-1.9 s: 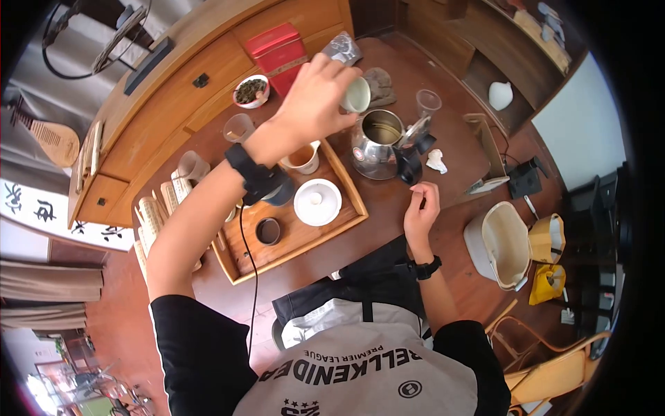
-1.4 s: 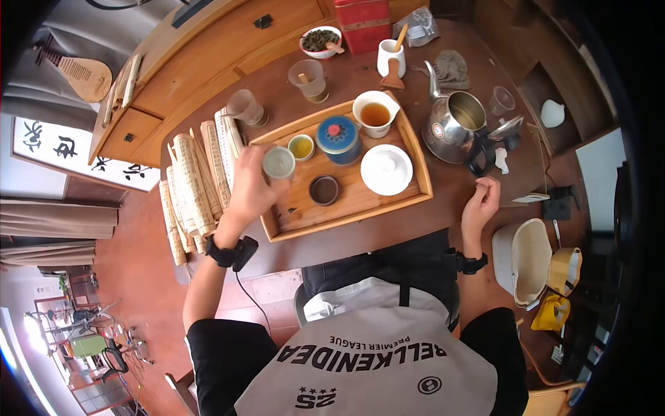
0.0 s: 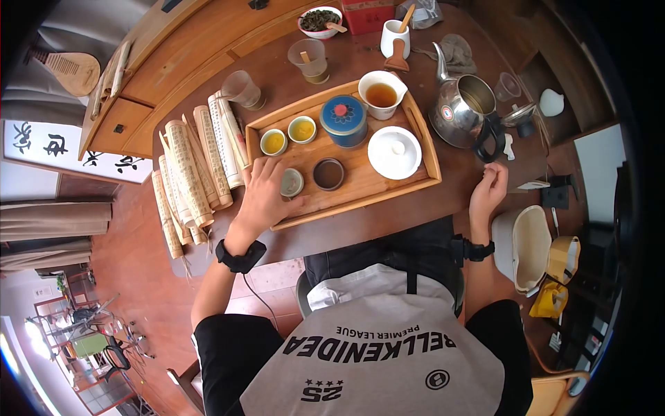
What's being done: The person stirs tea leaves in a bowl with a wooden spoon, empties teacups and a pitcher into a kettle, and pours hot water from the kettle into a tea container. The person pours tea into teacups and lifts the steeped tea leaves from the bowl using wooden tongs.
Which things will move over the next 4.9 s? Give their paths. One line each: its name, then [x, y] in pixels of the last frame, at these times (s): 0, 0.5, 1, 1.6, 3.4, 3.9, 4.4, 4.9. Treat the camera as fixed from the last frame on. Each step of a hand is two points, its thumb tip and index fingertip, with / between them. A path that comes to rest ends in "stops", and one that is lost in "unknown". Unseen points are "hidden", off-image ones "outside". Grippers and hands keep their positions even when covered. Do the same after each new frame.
dark brown teacup: [328, 174] [329, 173] [317, 167] [275, 116] [477, 72] [490, 74] [460, 52] [301, 142]
left hand: [304, 196]/[291, 159] [333, 193]/[323, 158] [325, 184]/[316, 148] [293, 134]/[279, 96] [464, 81]/[494, 62] [475, 76]/[502, 74] [459, 72]/[467, 35] [316, 159]/[299, 124]

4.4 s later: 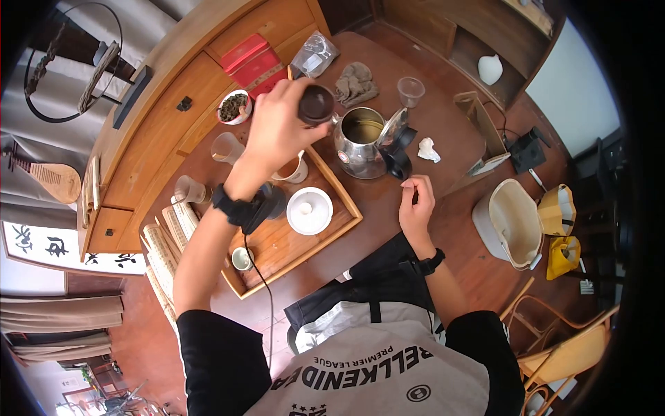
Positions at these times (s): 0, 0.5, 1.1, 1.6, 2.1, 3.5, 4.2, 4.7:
dark brown teacup: [315, 104] [229, 230] [265, 241] [263, 243] stops
left hand: [321, 123]/[312, 85] [243, 240]/[222, 217] [273, 252]/[258, 229] [270, 254]/[254, 231] [249, 274]/[227, 247] [268, 257]/[248, 232] [199, 271]/[208, 273] [214, 289]/[225, 301]

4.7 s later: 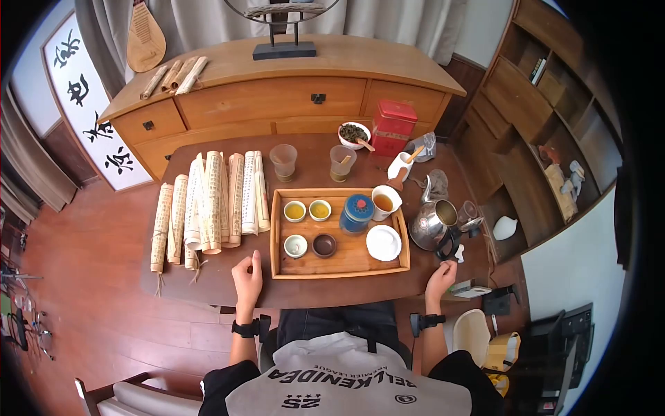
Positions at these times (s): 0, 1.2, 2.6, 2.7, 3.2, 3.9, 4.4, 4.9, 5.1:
white porcelain gaiwan lid: [383, 242] [383, 242] [383, 236] [397, 231] [297, 230] [302, 210] stops
long wooden spoon: [281, 160] [281, 160] hidden hidden [282, 153] [308, 190] [359, 232] [410, 244] [408, 243]
left hand: [256, 253]/[253, 271] [251, 256]/[255, 279] [283, 148]/[280, 147] [283, 149]/[281, 147] [285, 151]/[280, 148] [309, 191]/[307, 185] [348, 239]/[350, 227] [317, 210]/[316, 199] [315, 209]/[311, 198]
right hand: [446, 263]/[444, 264] [448, 266]/[443, 267] [388, 241]/[395, 234] [402, 236]/[408, 231] [305, 243]/[308, 232] [321, 233]/[328, 212] [367, 235]/[369, 228] [414, 241]/[415, 239] [410, 238]/[411, 237]

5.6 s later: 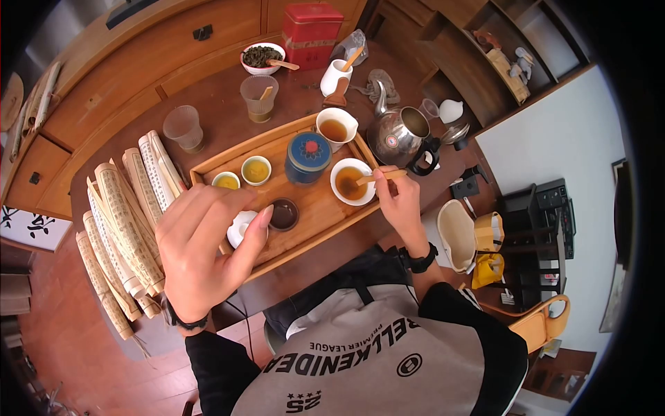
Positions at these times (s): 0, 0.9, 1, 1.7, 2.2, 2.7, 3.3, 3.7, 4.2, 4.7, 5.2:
left hand: [261, 212]/[249, 201] [256, 217]/[228, 241] [255, 220]/[225, 247] [239, 216]/[227, 244] [240, 218]/[227, 246] [241, 219]/[228, 246] [242, 221]/[229, 247] [244, 222]/[231, 248] [248, 220]/[235, 246] stops
right hand: [377, 173]/[377, 172] [376, 183]/[373, 182] [381, 182]/[377, 182] [390, 181]/[381, 183] [399, 174]/[386, 179] [411, 171]/[398, 173] [401, 173]/[386, 178] [409, 171]/[397, 173] [411, 172]/[398, 173] [395, 175]/[382, 178] [412, 171]/[400, 171]

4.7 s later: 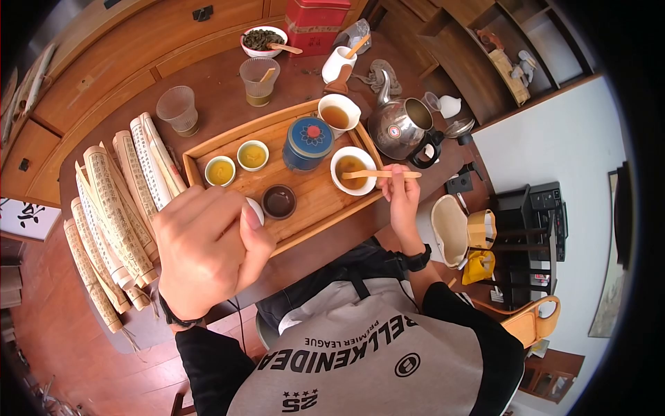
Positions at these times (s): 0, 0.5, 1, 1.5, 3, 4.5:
long wooden spoon: [380, 174] [393, 166] [382, 175] [393, 167] stops
left hand: [251, 207]/[235, 236] [252, 206]/[236, 238] [253, 207]/[237, 236] [253, 209]/[238, 237] [255, 208]/[239, 236] [259, 208]/[249, 228]
right hand: [398, 166]/[384, 168] [414, 163]/[402, 163] [398, 167]/[383, 169] [414, 163]/[401, 164] stops

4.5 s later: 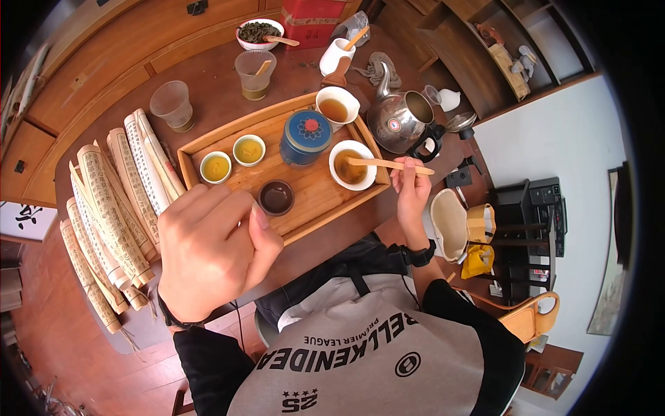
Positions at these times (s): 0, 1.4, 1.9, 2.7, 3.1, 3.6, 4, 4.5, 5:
left hand: [254, 208]/[244, 229] [255, 210]/[239, 239] [255, 214]/[239, 243] [258, 215]/[239, 248] [258, 215]/[239, 248] [262, 215]/[239, 250] [263, 216]/[242, 248] [259, 217]/[242, 250] [263, 206]/[241, 241]
right hand: [411, 159]/[396, 161] [395, 168]/[383, 168] [395, 164]/[386, 164] [393, 163]/[383, 163] [391, 164]/[381, 165] [395, 163]/[386, 162] [389, 167]/[380, 169] stops

